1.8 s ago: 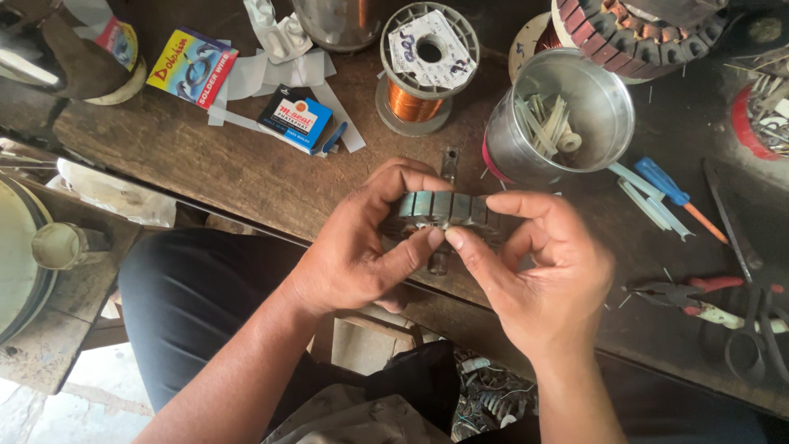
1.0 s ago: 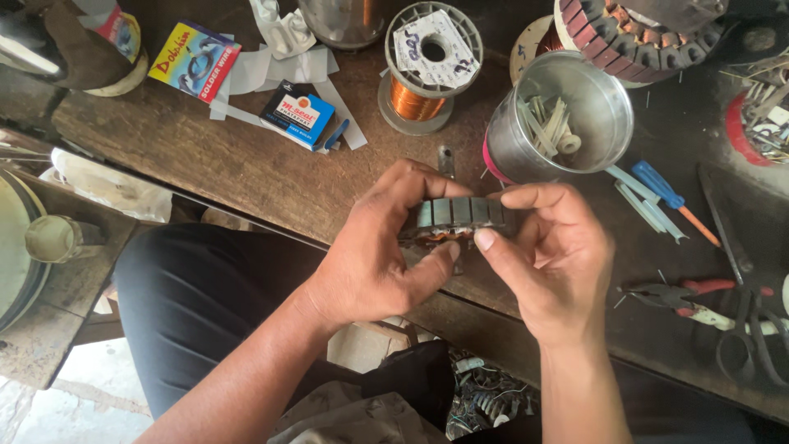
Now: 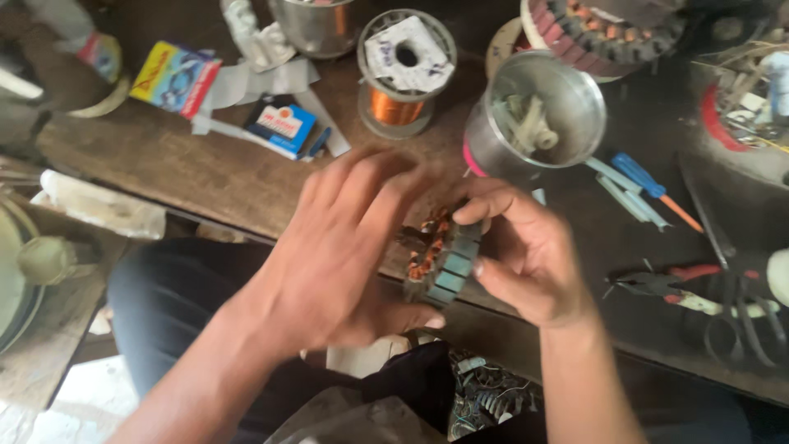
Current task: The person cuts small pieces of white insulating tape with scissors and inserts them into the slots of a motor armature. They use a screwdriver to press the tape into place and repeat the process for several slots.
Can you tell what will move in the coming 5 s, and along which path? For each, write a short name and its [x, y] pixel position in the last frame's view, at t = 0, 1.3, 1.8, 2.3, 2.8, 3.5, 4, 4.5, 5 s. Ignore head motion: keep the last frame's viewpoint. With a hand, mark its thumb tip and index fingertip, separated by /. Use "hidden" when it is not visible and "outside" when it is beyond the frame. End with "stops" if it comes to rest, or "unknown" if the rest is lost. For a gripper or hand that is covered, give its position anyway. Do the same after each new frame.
small motor armature with copper windings and steel shaft: [444, 255] [431, 260] [435, 260] [429, 263] [421, 270] [420, 271] [431, 263] stops
yellow screwdriver with red cap: hidden [534, 246] [639, 241] [543, 264] [541, 292] [530, 294] [519, 286] [531, 276] [547, 272]
left hand: [440, 320]/[441, 154] [445, 351]/[452, 191] [411, 283]/[442, 206] [409, 288]/[426, 208] [404, 290]/[418, 222] [402, 293]/[418, 228] [411, 288]/[439, 213] [451, 339]/[456, 203] [443, 335]/[449, 199]
right hand: [479, 267]/[466, 222] [558, 244]/[572, 208] [604, 266]/[601, 241] [501, 278]/[511, 258] [477, 284]/[518, 276] [471, 287]/[506, 280] [458, 288]/[492, 276] [490, 284]/[511, 269] [505, 276]/[528, 276]

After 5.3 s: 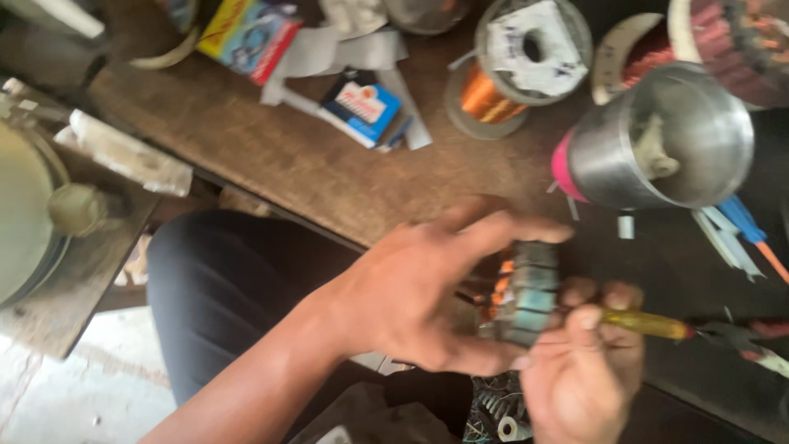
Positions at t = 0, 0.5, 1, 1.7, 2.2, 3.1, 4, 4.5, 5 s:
small motor armature with copper windings and steel shaft: [524, 296] [497, 293] [499, 296] [513, 308] [541, 295] [527, 301] [512, 319] [496, 337] [498, 340]
yellow screwdriver with red cap: [635, 322] [619, 346] [608, 342] [667, 404] [609, 278] [602, 300] [574, 336] hidden hidden
left hand: [507, 366]/[568, 225] [482, 372]/[530, 240] [487, 379]/[534, 251] [464, 372]/[563, 266] [463, 326]/[602, 186] [496, 334]/[533, 281] [520, 350]/[540, 300] [487, 335]/[487, 325] [482, 325]/[468, 323]
right hand: [589, 316]/[602, 315] [554, 333]/[593, 323] [539, 327]/[581, 321] [585, 354]/[638, 359] [574, 312]/[558, 253] [540, 323]/[551, 283] [516, 341]/[548, 302] [504, 372]/[523, 347] [508, 375]/[524, 354]

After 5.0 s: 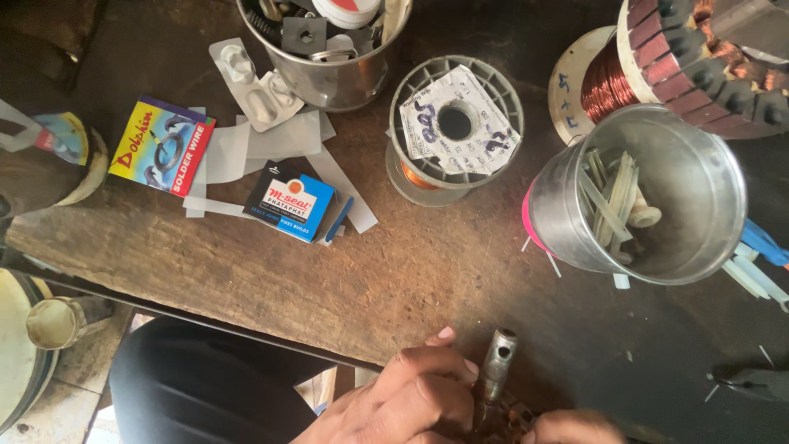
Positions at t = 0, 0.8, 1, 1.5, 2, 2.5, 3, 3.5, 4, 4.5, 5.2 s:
small motor armature with copper windings and steel shaft: [496, 422] [473, 421] [472, 426] [482, 433] [485, 438] [461, 426] [424, 425] [464, 441] outside outside outside
yellow screwdriver with red cap: hidden hidden hidden hidden hidden outside [642, 440] outside outside outside [673, 439]
left hand: [459, 439]/[443, 438] outside/[463, 435] outside/[457, 443] outside outside [433, 414]/[413, 430] [400, 416]/[375, 417] outside outside outside outside
right hand: [521, 442]/[535, 418] outside/[513, 433] outside/[504, 440] [605, 432]/[606, 418] [551, 416]/[519, 412] outside/[614, 436] outside/[594, 409] outside/[543, 434] outside [600, 428]/outside [634, 416]/[558, 433]

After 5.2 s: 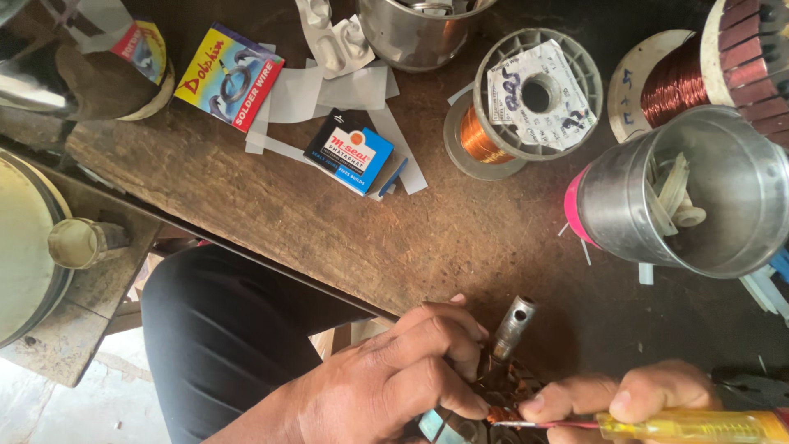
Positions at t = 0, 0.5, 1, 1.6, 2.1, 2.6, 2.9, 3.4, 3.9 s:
small motor armature with copper windings and steel shaft: [483, 405] [494, 405] [498, 403] [535, 356] [527, 337] [521, 329] [521, 333] [505, 338] [507, 372]
yellow screwdriver with red cap: [666, 427] [669, 411] [750, 385] [672, 416] [659, 378] [653, 375] [646, 384] [777, 432] [575, 351]
left hand: outside/[474, 416] outside/[489, 420] [488, 433]/[502, 383] [540, 390]/[546, 308] [526, 361]/[523, 282] [520, 359]/[516, 284] [528, 358]/[517, 296] [513, 355]/[498, 312] [506, 399]/[513, 363]
right hand: [631, 403]/[556, 410] [603, 387]/[525, 406] [639, 381]/[698, 364] [593, 370]/[659, 384] [583, 339]/[646, 349] [571, 336]/[631, 345] [564, 339]/[626, 346] [671, 406]/[683, 373] [533, 408]/[533, 351]

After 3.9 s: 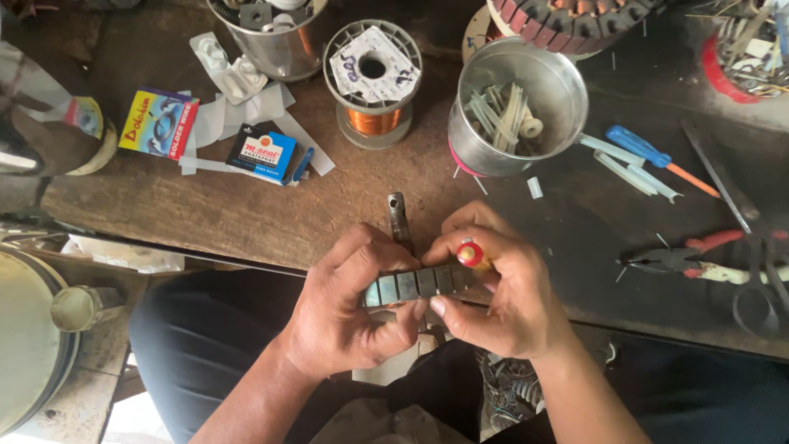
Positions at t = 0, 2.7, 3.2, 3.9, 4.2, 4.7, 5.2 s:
small motor armature with copper windings and steel shaft: [414, 284] hidden [431, 292] [419, 297] [413, 309] [406, 309] [417, 301]
yellow screwdriver with red cap: [473, 258] [582, 213] stops
long white insulating strip: [653, 183] [668, 227] [666, 212] [514, 297] [503, 300] [469, 309] [496, 313]
right hand: [444, 308]/[437, 265] [673, 236]/[668, 202] [682, 226]/[669, 175] [488, 315]/[502, 297] [470, 321]/[476, 317] [449, 339]/[459, 313] [476, 345]/[487, 322]

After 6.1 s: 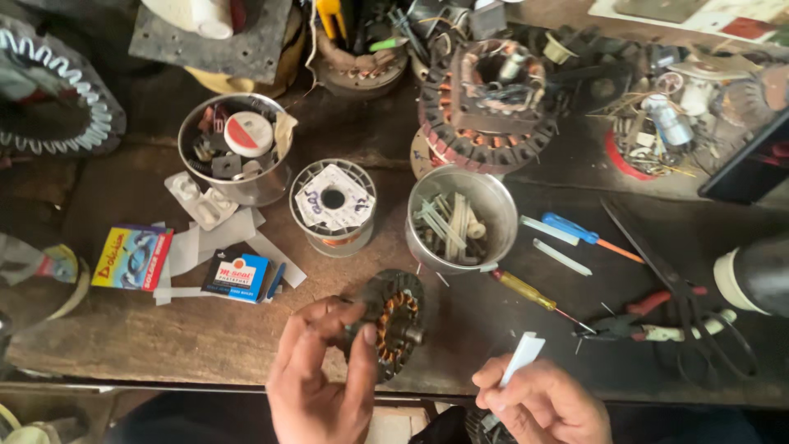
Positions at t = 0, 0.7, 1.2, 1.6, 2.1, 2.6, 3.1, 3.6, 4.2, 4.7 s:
small motor armature with copper windings and steel shaft: [388, 326] [388, 299] stops
yellow screwdriver with red cap: [533, 295] [533, 295] [533, 295] [533, 295] [533, 295] [544, 255] stops
long white insulating strip: [521, 359] [464, 394] [458, 409] [478, 405] [435, 384] [427, 384] [493, 421] [475, 405] [485, 401] [509, 425]
small cut piece of white insulation: [488, 266] [488, 266] [488, 266] [488, 266] [488, 266] [480, 332] [471, 411] hidden hidden hidden
left hand: [367, 330]/[354, 311] [366, 387]/[371, 344] [427, 412]/[413, 386] [459, 432]/[461, 413] [418, 400]/[419, 395] [404, 394]/[400, 395] [456, 415]/[459, 419] [459, 416]/[462, 410] [468, 410]/[464, 405] outside/[479, 437]
right hand: [499, 399]/[506, 390] [485, 415]/[468, 388] [472, 422]/[460, 403] [474, 411]/[476, 396] [507, 347]/[521, 319] [481, 271]/[493, 252] [502, 437]/[505, 389] [494, 418]/[500, 382] [514, 429]/[513, 367] [502, 435]/[513, 404]

